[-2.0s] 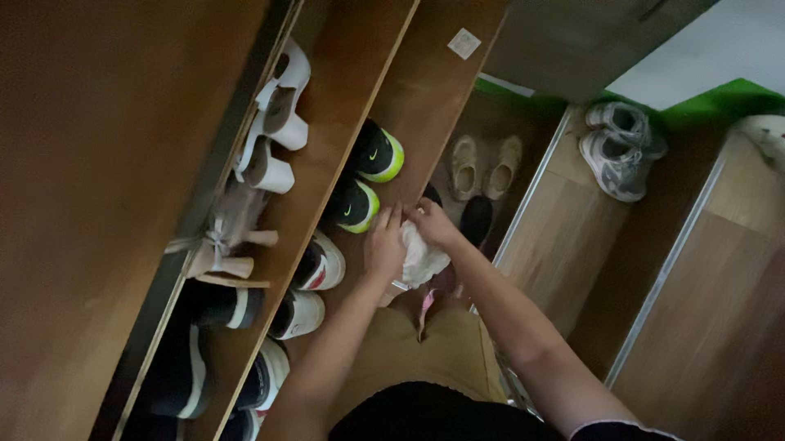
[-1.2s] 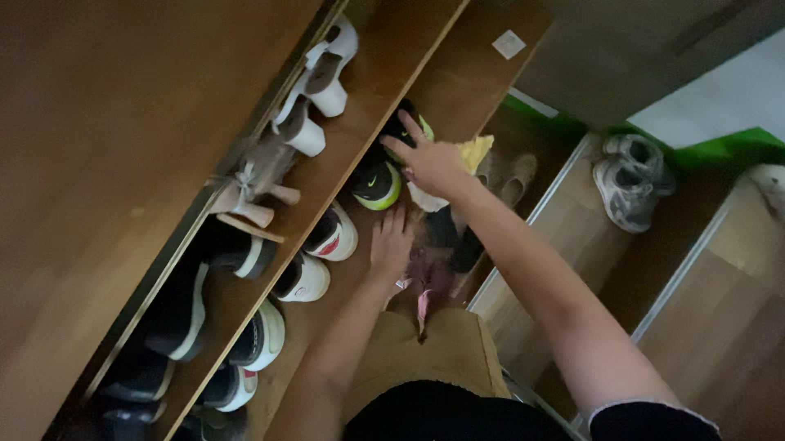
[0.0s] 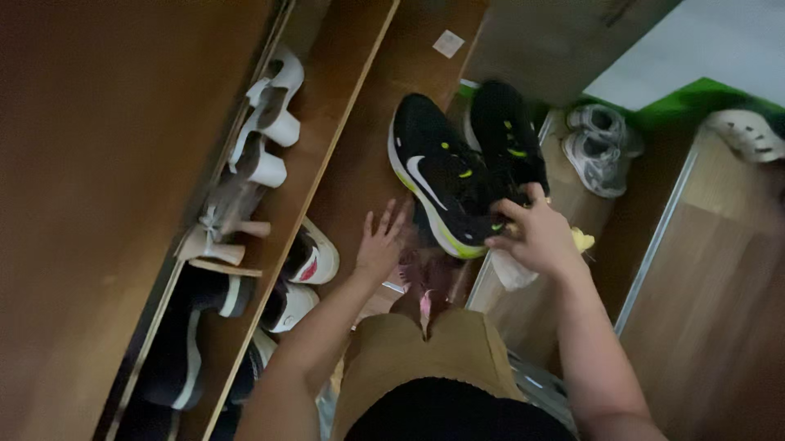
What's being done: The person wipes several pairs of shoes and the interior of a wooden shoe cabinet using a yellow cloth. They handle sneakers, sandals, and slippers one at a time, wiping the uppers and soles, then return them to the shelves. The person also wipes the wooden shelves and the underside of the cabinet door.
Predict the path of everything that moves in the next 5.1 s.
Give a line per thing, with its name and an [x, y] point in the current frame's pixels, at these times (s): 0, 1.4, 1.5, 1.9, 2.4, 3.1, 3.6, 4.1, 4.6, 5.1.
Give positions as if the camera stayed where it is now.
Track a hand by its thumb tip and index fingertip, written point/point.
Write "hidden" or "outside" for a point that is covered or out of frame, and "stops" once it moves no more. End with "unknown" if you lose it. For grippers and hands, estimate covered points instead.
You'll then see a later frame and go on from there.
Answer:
yellow and white cloth: [525, 265] [477, 289] [476, 285] [468, 296] [444, 270] [441, 250] [410, 249] [420, 257] [360, 271] [369, 262]
pair of black and neon green sneakers: [470, 172] [480, 235] [481, 231] [475, 216] stops
pair of white and dark gray sneakers: [302, 279] [302, 279] [302, 279] [302, 279] [302, 279] [302, 279] [302, 279] [302, 279] [302, 279] [311, 243]
left hand: [392, 247]/[403, 227] [413, 258]/[408, 260] [414, 257]/[408, 259] [419, 251]/[414, 253] [421, 249]/[421, 247] [412, 243]/[418, 233] [393, 267]/[373, 239] [371, 276]/[356, 253] [365, 276]/[349, 254] [373, 281]/[369, 259]
right hand: [489, 244]/[493, 209] [458, 263]/[467, 246] [459, 260]/[468, 241] [454, 267]/[456, 256] [440, 217]/[427, 222] [413, 204]/[408, 205] [400, 202]/[400, 192] [377, 235]/[377, 224] [311, 294]/[274, 264] [330, 263]/[309, 248]

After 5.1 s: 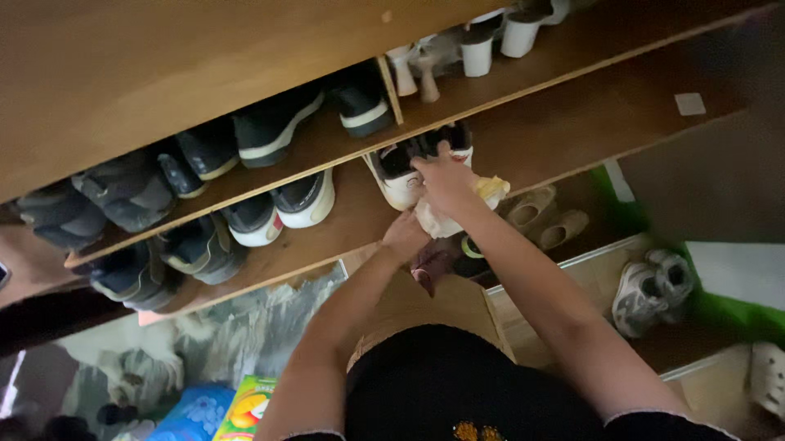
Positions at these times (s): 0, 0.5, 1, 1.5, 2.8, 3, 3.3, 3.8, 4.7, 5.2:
yellow and white cloth: [451, 214] [519, 241] [588, 334] [586, 389] [540, 315] [542, 294] [553, 269] [534, 284] [497, 240] [395, 214]
pair of white and dark gray sneakers: [420, 164] [506, 161] [612, 230] [608, 282] [570, 274] [575, 255] [590, 236] [598, 218] hidden hidden
left hand: [429, 234]/[439, 216] [430, 248]/[439, 239] [435, 261]/[437, 252] [438, 264]/[443, 257] [548, 241]/[554, 229] [553, 241]/[555, 234] [558, 242]/[563, 235] [552, 232]/[549, 231] [490, 200]/[498, 174] [324, 178]/[311, 149]
right hand: [421, 191]/[415, 166] [498, 203]/[495, 181] [575, 298]/[591, 268] [574, 343]/[595, 321] [541, 282]/[554, 274] [544, 265]/[556, 261] [554, 244]/[568, 235] [549, 256]/[547, 254] [498, 196]/[498, 185] [360, 181]/[358, 151]

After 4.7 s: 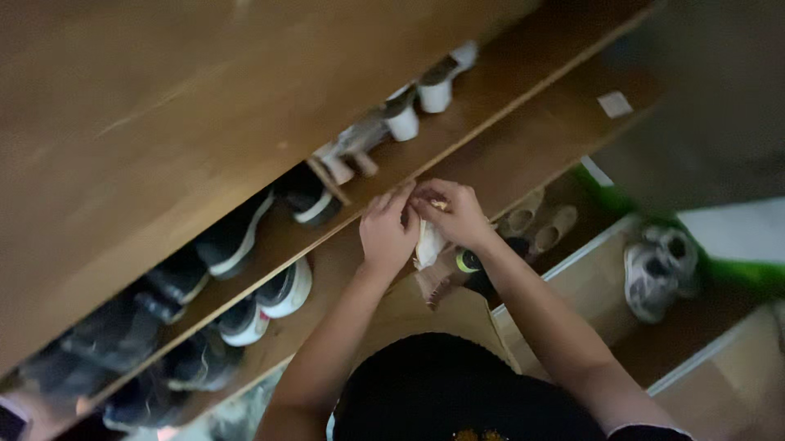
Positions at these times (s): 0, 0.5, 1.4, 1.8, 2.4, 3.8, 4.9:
yellow and white cloth: [428, 243] [325, 246] [308, 255] [360, 283] [614, 340] [535, 256] [302, 292]
pair of black slip-on shoes with white soles: [264, 217] [264, 217] [254, 211] [277, 231] [567, 219] [606, 187] [606, 187]
left hand: [412, 208]/[410, 182] [250, 232]/[228, 209] [238, 247]/[223, 242] [295, 248]/[278, 243] [590, 269]/[586, 247] [529, 220]/[534, 210] [206, 303]/[174, 304]
right hand: [416, 203]/[415, 192] [283, 225]/[273, 198] [275, 249]/[264, 227] [324, 284]/[290, 233] [575, 294]/[586, 250] [539, 220]/[544, 206] [260, 298]/[219, 267]

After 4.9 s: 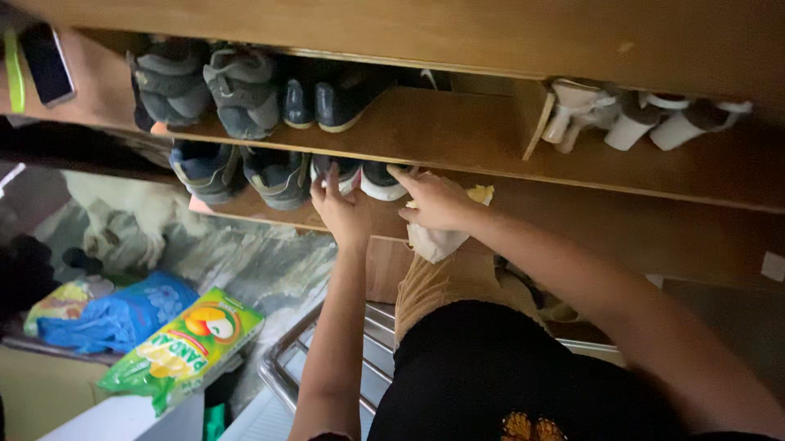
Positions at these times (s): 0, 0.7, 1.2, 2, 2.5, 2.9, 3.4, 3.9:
yellow and white cloth: [439, 235] [408, 235] [444, 264] outside outside [655, 433] [689, 375] [546, 289]
pair of black sneakers with white and red heels: [359, 178] [350, 183] [399, 203] [684, 360] [659, 391] [708, 356] outside hidden
left hand: [356, 181]/[337, 164] [343, 169]/[306, 152] [391, 204]/[370, 195] [688, 406]/[708, 389] [648, 392]/[667, 385] [668, 372]/[701, 372] [714, 342]/[734, 327] [522, 233]/[527, 211]
right hand: [403, 213]/[392, 164] [370, 208]/[377, 151] [408, 240]/[425, 214] [710, 433]/[736, 430] [657, 426]/[674, 427] [671, 403]/[690, 397] [709, 345]/[713, 332] [534, 243]/[531, 224]

